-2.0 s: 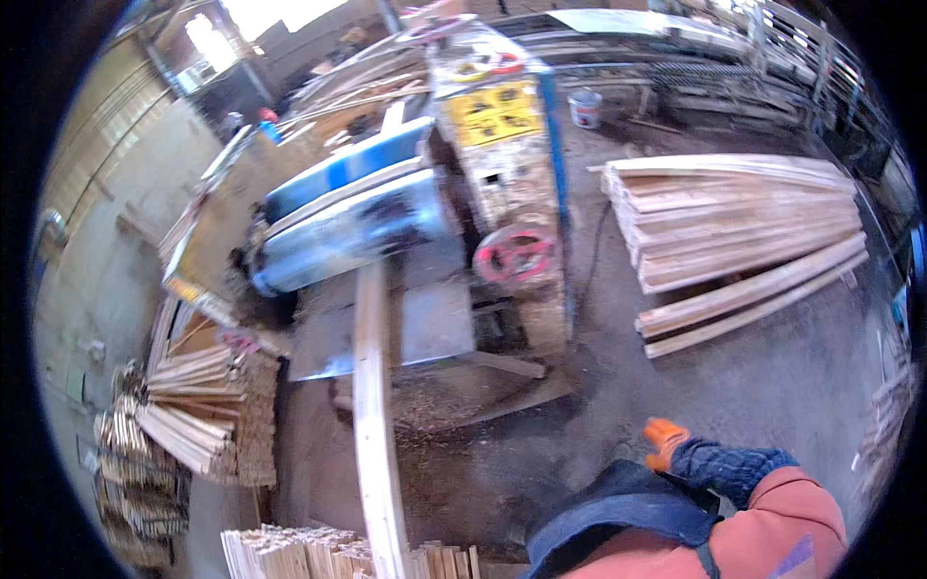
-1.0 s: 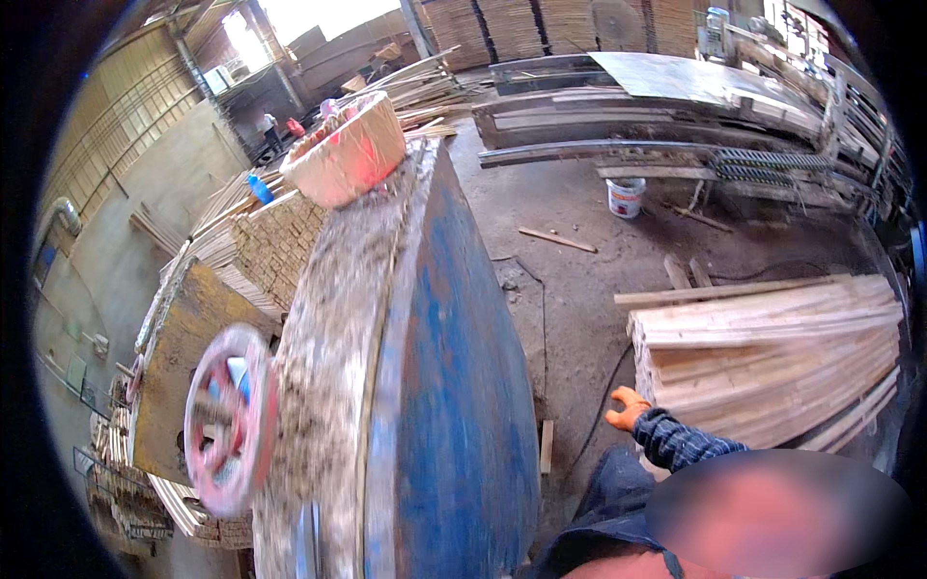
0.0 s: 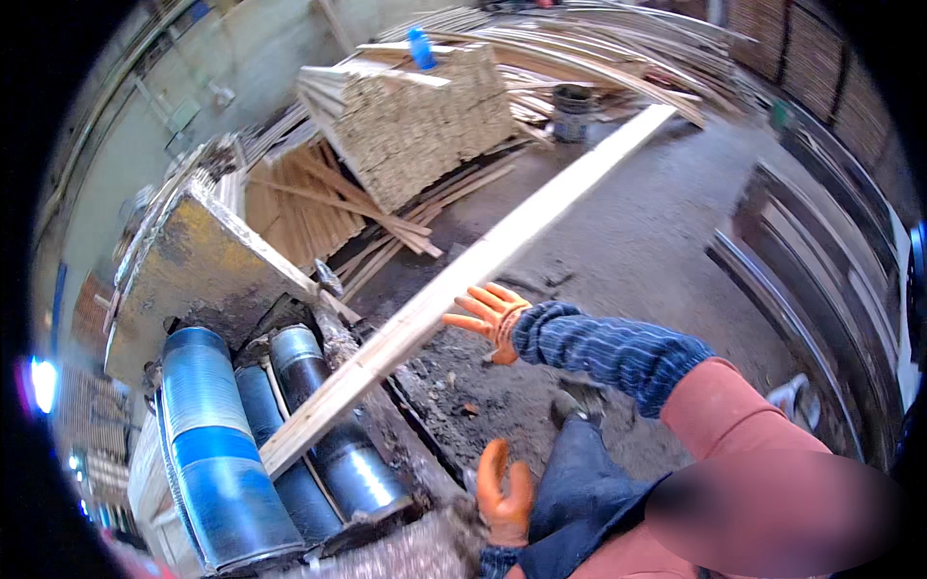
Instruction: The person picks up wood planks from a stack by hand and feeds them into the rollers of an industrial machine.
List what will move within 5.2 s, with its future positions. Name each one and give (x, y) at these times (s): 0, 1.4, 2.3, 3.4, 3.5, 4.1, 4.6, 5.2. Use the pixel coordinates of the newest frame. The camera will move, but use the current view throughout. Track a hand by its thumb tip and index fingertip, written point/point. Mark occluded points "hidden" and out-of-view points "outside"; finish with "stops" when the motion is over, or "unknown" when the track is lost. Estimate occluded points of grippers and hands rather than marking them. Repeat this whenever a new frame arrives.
long pale bundle of wood strips: (435, 304) (639, 163) (698, 141) (712, 133) (700, 134) (719, 128) (783, 161) (852, 223)
left hand: (520, 466)/(497, 445) (474, 259)/(465, 251) (567, 127)/(568, 129) (659, 107)/(671, 111) (624, 78)/(626, 75) (600, 75)/(603, 86) (655, 93)/(653, 107) (790, 199)/(789, 212)
right hand: (501, 357)/(449, 312) (649, 176)/(614, 159) (702, 145)/(676, 128) (708, 129)/(706, 135) (730, 133)/(724, 138) (737, 139)/(735, 147) (778, 174)/(785, 198) (804, 202)/(820, 225)

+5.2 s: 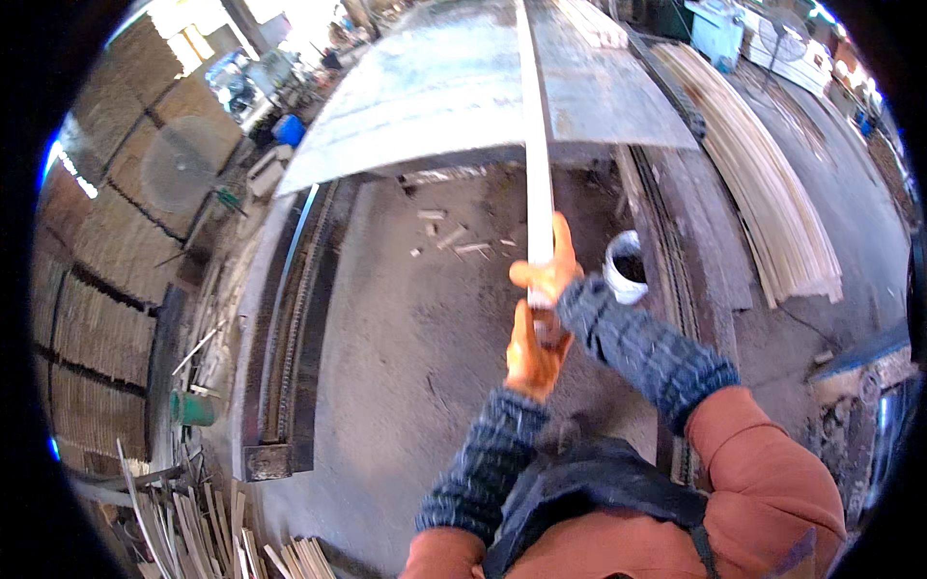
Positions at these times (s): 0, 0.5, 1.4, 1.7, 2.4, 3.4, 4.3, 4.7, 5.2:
long pale bundle of wood strips: (536, 145) (488, 119) (446, 111) (435, 73) outside outside outside hidden hidden
left hand: (517, 311)/(538, 306) (554, 285)/(578, 287) (574, 283)/(598, 283) (569, 232)/(581, 238) (649, 135)/(641, 146) (537, 64)/(530, 60) (598, 111)/(607, 115) (694, 264)/(710, 272) (752, 378)/(760, 376)
right hand: (519, 274)/(543, 227) (551, 250)/(589, 205) (571, 272)/(601, 240) (567, 283)/(585, 280) (654, 187)/(650, 207) (593, 58)/(593, 47) (694, 201)/(705, 209) (631, 462)/(636, 477) (664, 574)/(671, 577)

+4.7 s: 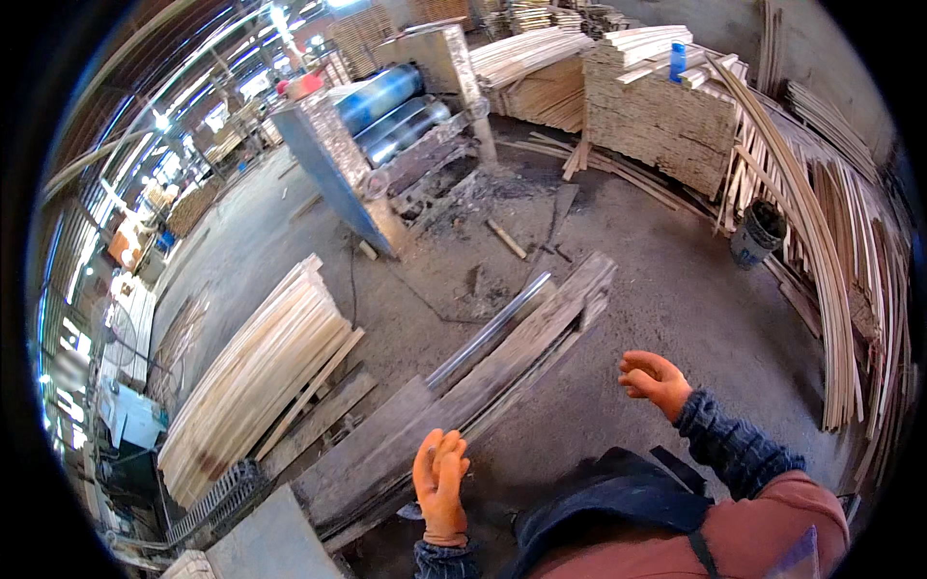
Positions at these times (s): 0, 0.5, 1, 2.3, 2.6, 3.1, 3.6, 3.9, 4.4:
left hand: (448, 458)/(433, 434) (493, 332)/(479, 324) (515, 236)/(502, 236) (344, 213)/(342, 225) (319, 234)/(319, 248) (266, 251)/(268, 261) (265, 210)/(267, 215) (260, 216)/(262, 224) (254, 184)/(255, 188)
right hand: (628, 374)/(625, 357) (650, 256)/(642, 247) (662, 219)/(658, 219) (411, 185)/(408, 188) (320, 214)/(318, 222) (282, 223)/(283, 227) (279, 187)/(283, 191) (270, 175)/(272, 178) (312, 161)/(312, 160)

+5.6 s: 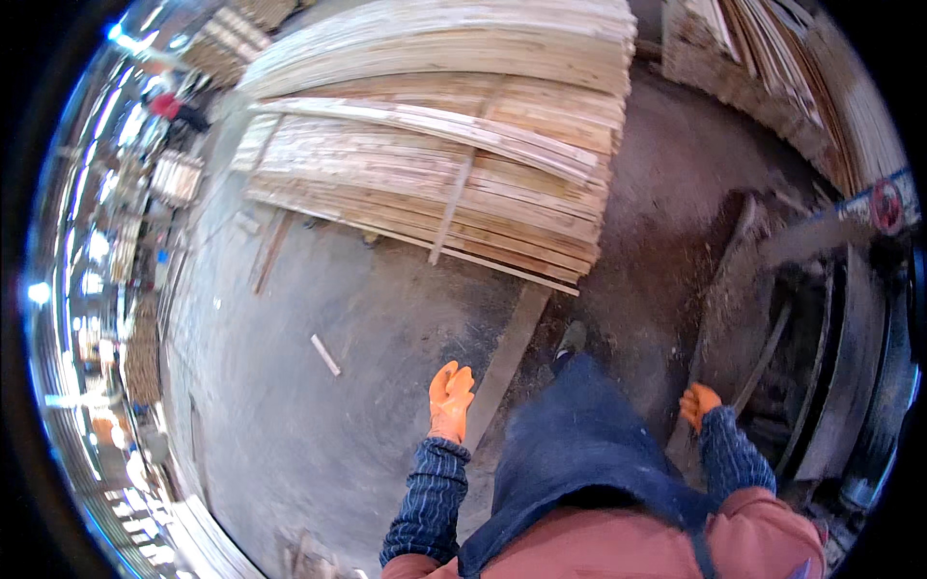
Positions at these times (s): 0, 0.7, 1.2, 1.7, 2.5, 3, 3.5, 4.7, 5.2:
bunch of long wooden planks: (398, 236) (398, 236) (411, 240) (406, 282) (402, 278) (400, 300) (389, 300) (395, 287) (385, 280)
left hand: (465, 374)/(454, 364) (490, 300)/(484, 301) (464, 255)/(475, 266) (435, 286)/(456, 293) (438, 280)/(450, 285) (438, 282)/(450, 284) (440, 292)/(451, 296) (427, 293)/(450, 295) (456, 328)/(482, 324)
right hand: (690, 387)/(699, 395) (589, 299)/(596, 305) (583, 311)/(588, 300) (554, 340)/(557, 333) (523, 326)/(535, 321) (537, 313)/(543, 309) (589, 282)/(603, 266) (459, 305)/(465, 296) (442, 308)/(450, 295)

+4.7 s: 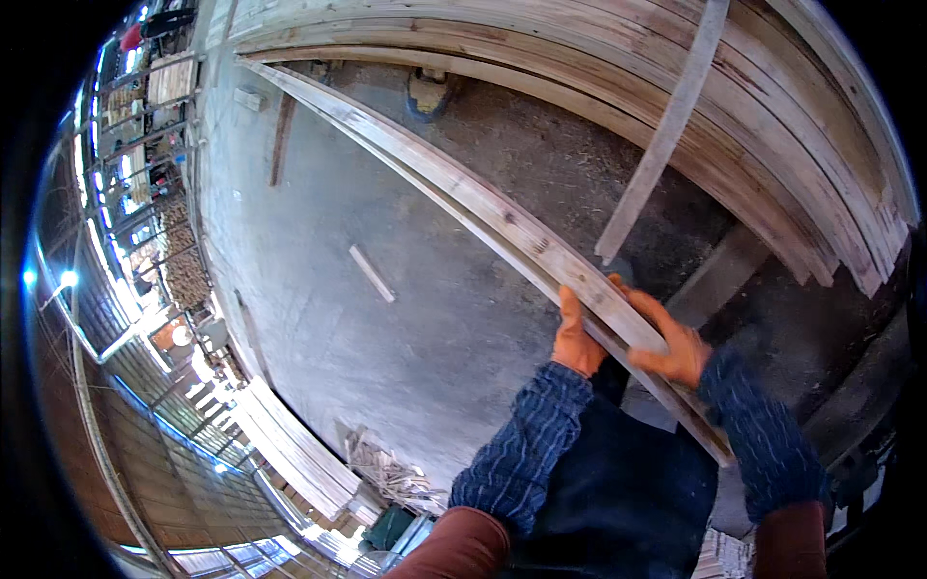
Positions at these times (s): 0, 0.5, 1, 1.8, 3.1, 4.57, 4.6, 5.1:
bunch of long wooden planks: (478, 210) (446, 215) outside (219, 523) (155, 521) (191, 541) (191, 537) outside
left hand: (559, 294)/(599, 275) (607, 376)/(649, 352) outside/(772, 552) outside/(676, 542) (287, 500)/(424, 541) (254, 529)/outside (254, 516)/outside (398, 528)/(471, 441)
right hand: (631, 356)/(634, 298) (597, 370)/(607, 300) outside/(782, 526) unknown

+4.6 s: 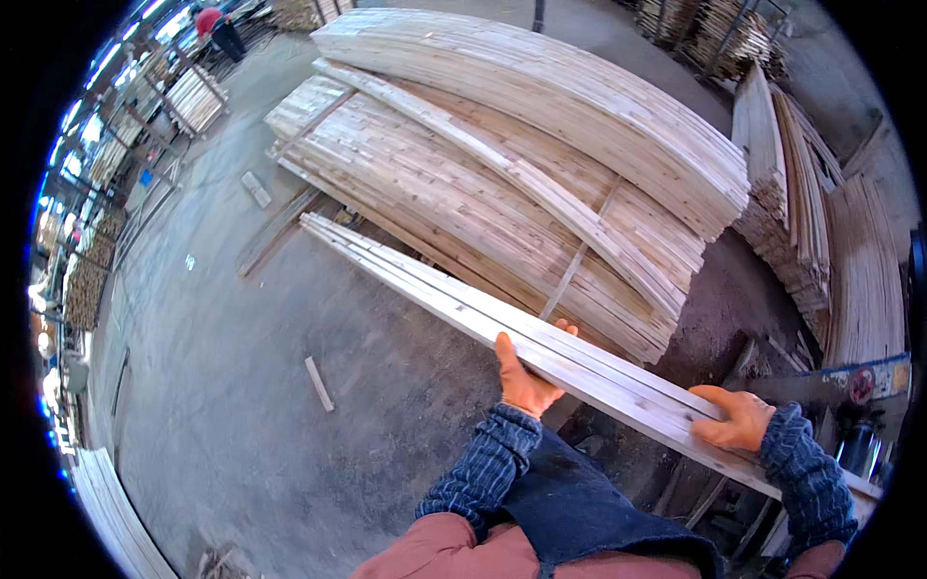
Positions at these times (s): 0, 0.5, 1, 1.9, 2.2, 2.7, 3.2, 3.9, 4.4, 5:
bunch of long wooden planks: (495, 321) (545, 365) (662, 437) (737, 467) (767, 479) (757, 470) (759, 471) (769, 477) stops
left hand: (495, 335)/(557, 323) (513, 366)/(513, 363) (477, 349)/(499, 315) (604, 408)/(620, 388) (696, 433)/(707, 427) (718, 470)/(747, 440) (641, 415)/(656, 387) (681, 432)/(686, 409) (674, 415)/(679, 398) (690, 420)/(699, 411)
right hand: (697, 433)/(697, 391) (666, 466)/(666, 406) (712, 486)/(708, 429) (731, 489)/(760, 448) (763, 495)/(787, 464) (729, 470)/(751, 440) (765, 483)/(776, 460) (774, 480)/(782, 465) stops

